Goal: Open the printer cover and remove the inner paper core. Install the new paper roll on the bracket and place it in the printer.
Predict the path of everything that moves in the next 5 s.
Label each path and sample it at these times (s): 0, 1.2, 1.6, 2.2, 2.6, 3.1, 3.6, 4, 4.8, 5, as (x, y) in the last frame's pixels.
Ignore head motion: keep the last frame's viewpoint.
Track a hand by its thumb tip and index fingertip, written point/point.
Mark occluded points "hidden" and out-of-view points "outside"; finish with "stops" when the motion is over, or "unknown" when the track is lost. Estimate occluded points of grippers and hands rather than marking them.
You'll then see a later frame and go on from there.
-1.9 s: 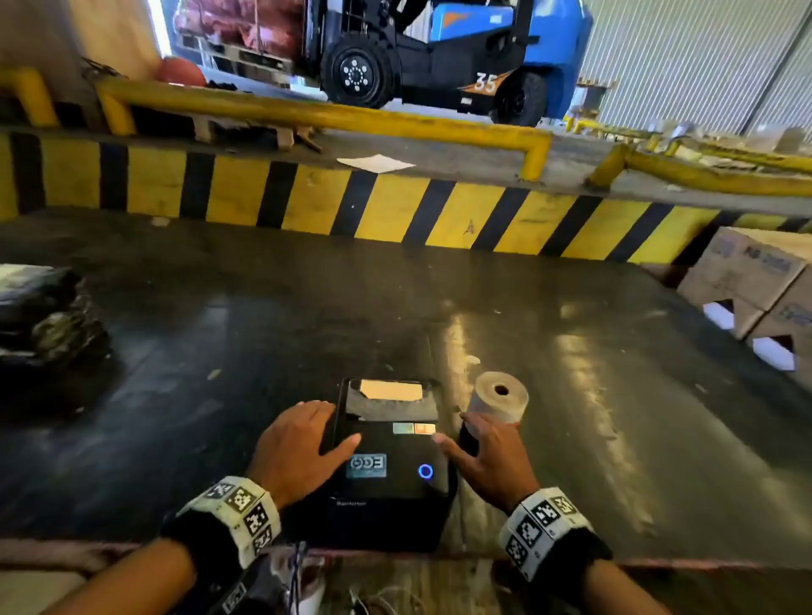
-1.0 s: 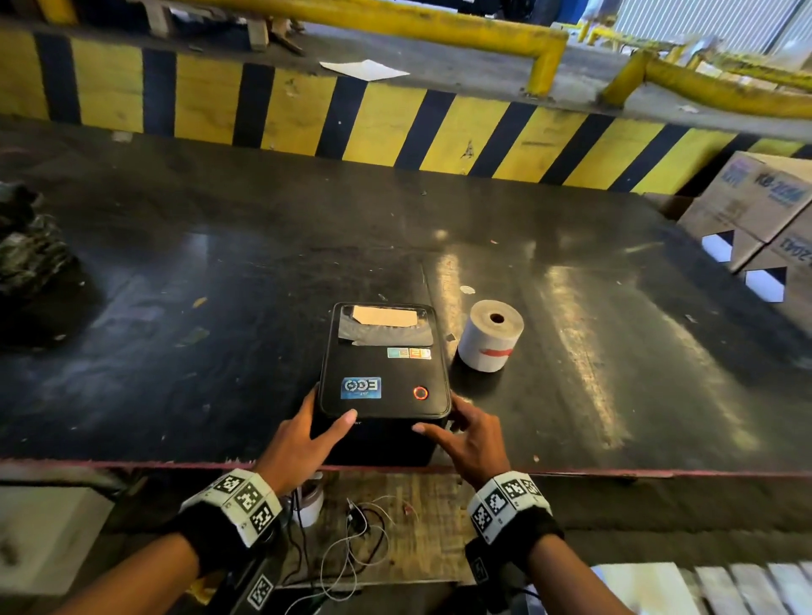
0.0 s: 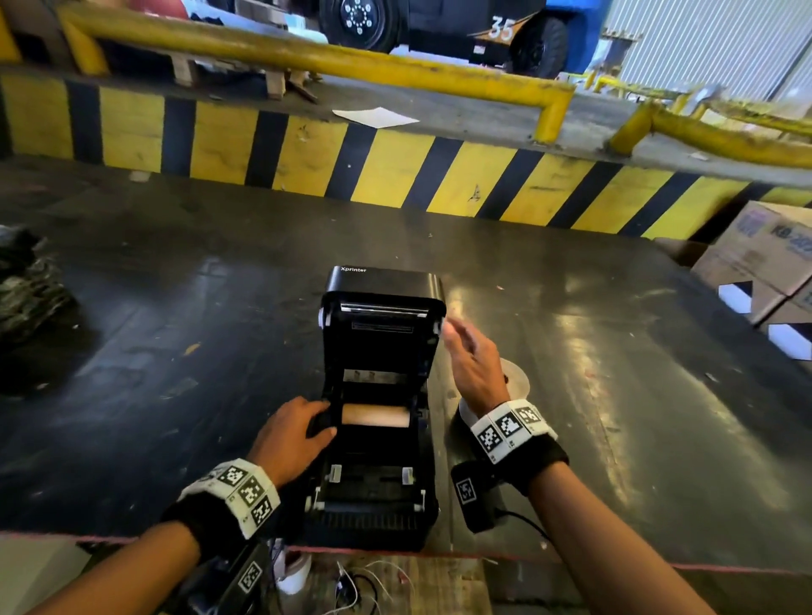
white paper roll: (510, 384) (510, 384) (510, 384) (510, 384) (510, 384) (499, 390) (546, 375) (583, 394) (581, 396) (566, 401)
brown cardboard core: (376, 415) (592, 451) (580, 465) (492, 449) (516, 460) stops
black roll spindle: (411, 416) (631, 452) (622, 463) (577, 444) (559, 461) (560, 465) stops
red tape strip: (501, 415) (501, 415) (501, 415) (501, 415) (501, 415) (528, 402) (560, 386) (608, 402) (668, 451) (633, 492)
left hand: (335, 428)/(328, 401) (529, 454)/(511, 452) (515, 465)/(496, 439) (490, 460)/(477, 455) (513, 472)/(498, 454) (476, 421)/(480, 423) (516, 361)/(520, 379) (573, 376)/(564, 393) (581, 370)/(544, 392) (558, 377)/(531, 395)
right hand: (445, 326)/(443, 320) (621, 445)/(619, 457) (607, 455)/(605, 455) (594, 435)/(589, 434) (555, 461)/(553, 455) (493, 416)/(492, 380) (562, 377)/(555, 375) (608, 390)/(598, 375) (642, 435)/(637, 438) (619, 481)/(609, 481)

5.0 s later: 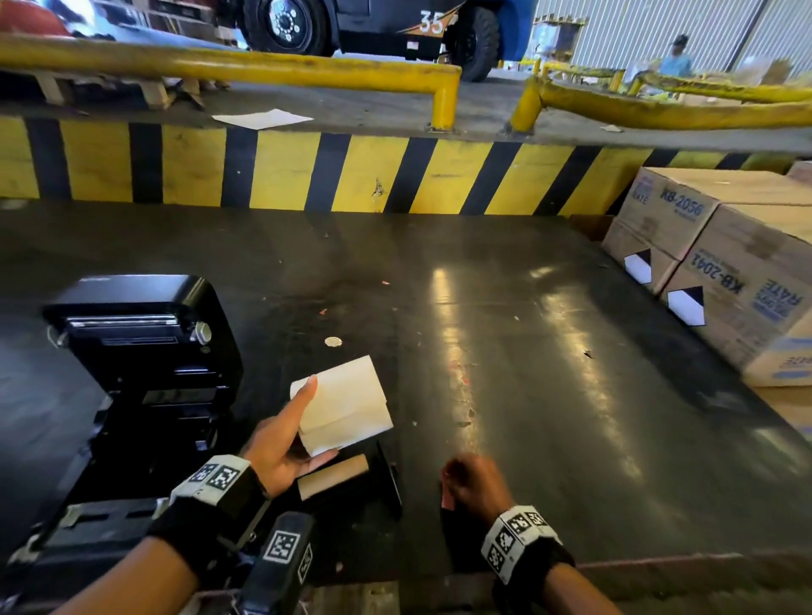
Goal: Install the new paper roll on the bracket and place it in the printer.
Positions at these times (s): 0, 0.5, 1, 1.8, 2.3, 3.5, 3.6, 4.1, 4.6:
white paper roll: (341, 404) (303, 415) (258, 419) (306, 399) (336, 400) (392, 413) (390, 413) (343, 407) (188, 399)
black roll spindle: (372, 484) (356, 489) (382, 430) (360, 387) (382, 383) (347, 412) (343, 411) hidden hidden
black spindle end plate: hidden hidden hidden hidden hidden (314, 440) (306, 431) (291, 405) (116, 411)
left hand: (321, 379)/(322, 400) (274, 405)/(282, 410) (219, 413)/(229, 412) (275, 384)/(280, 386) (313, 380)/(309, 386) (291, 466)/(294, 458) (293, 459)/(297, 451) (302, 435)/(297, 379) (120, 380)/(157, 389)
right hand: (447, 483)/(444, 483) (376, 459)/(396, 467) (400, 423)/(417, 419) (359, 396)/(361, 378) (361, 379)/(379, 348) (420, 383)/(404, 389) (417, 384)/(398, 391) (373, 378)/(351, 392) (211, 366)/(206, 365)

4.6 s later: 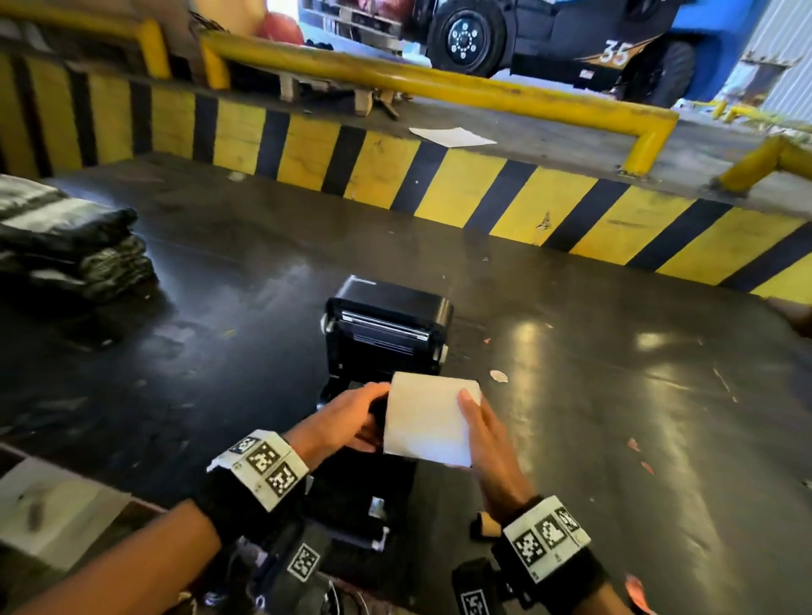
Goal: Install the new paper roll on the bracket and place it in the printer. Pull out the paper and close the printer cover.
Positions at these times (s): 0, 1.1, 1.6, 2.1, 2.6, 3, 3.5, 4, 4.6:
white paper roll: (431, 418) (372, 431) (368, 438) (368, 440) stops
left hand: (390, 386)/(411, 402) (347, 414)/(343, 420) (342, 427)/(329, 432) (331, 444)/(330, 416) (323, 454)/(316, 432) (315, 463)/(316, 442) (318, 464)/(317, 444) (321, 464)/(316, 444) (310, 469)/(313, 450)
right hand: (460, 394)/(446, 388) (368, 420)/(402, 397) (360, 434)/(406, 410) (381, 447)/(393, 469) (377, 469)/(380, 489) (368, 478)/(374, 496) (377, 483)/(379, 495) (375, 487)/(376, 498) (379, 484)/(382, 490)

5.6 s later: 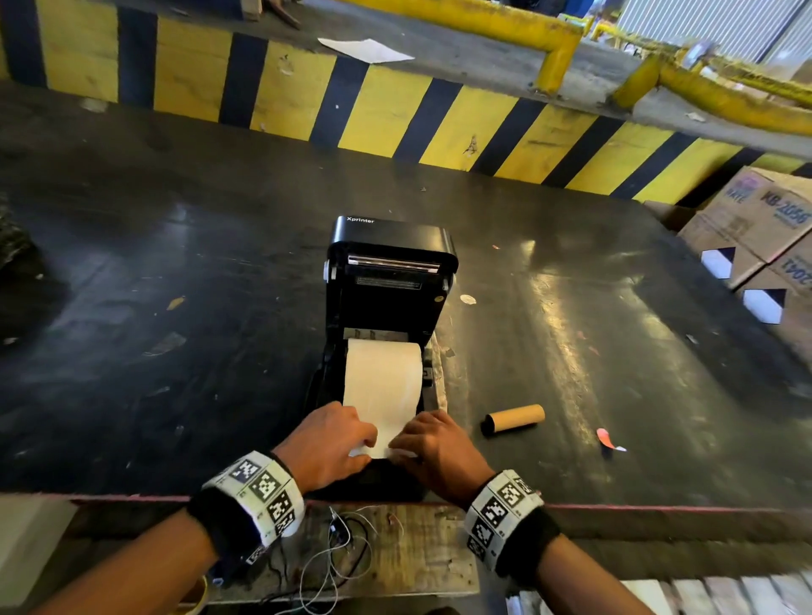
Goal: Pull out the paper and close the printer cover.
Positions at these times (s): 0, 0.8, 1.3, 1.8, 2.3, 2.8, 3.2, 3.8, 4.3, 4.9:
black label printer cover: (390, 275) (390, 275) (390, 275) (390, 275) (387, 273) (387, 274) (386, 320) (383, 392) stops
left hand: (373, 453)/(373, 436) (362, 471)/(376, 459) (368, 550)/(382, 536) (363, 537)/(371, 508) (355, 286)/(344, 242) (356, 241)/(345, 246) (353, 329)/(346, 289) (344, 494)/(335, 427) (318, 531)/(320, 449) (328, 523)/(319, 439)
right hand: (390, 457)/(391, 459) (413, 504)/(411, 497) (417, 557)/(416, 554) (408, 551)/(397, 530) (428, 286)/(444, 243) (436, 251)/(440, 252) (438, 345)/(454, 293) (426, 479)/(438, 424) (430, 529)/(436, 442) (423, 529)/(430, 445)

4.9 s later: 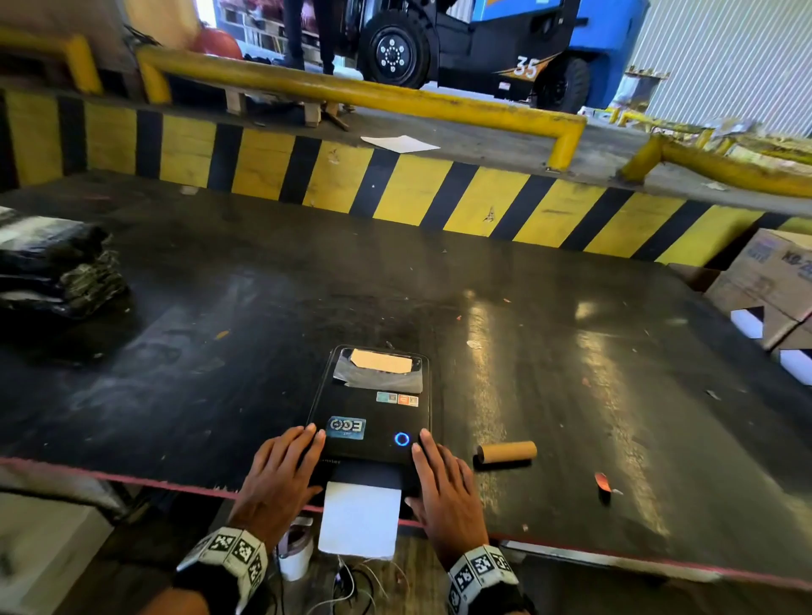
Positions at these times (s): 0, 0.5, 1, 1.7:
right hand: (400, 539)/(411, 456) (400, 539)/(413, 456) (403, 532)/(414, 452) (410, 509)/(416, 446)

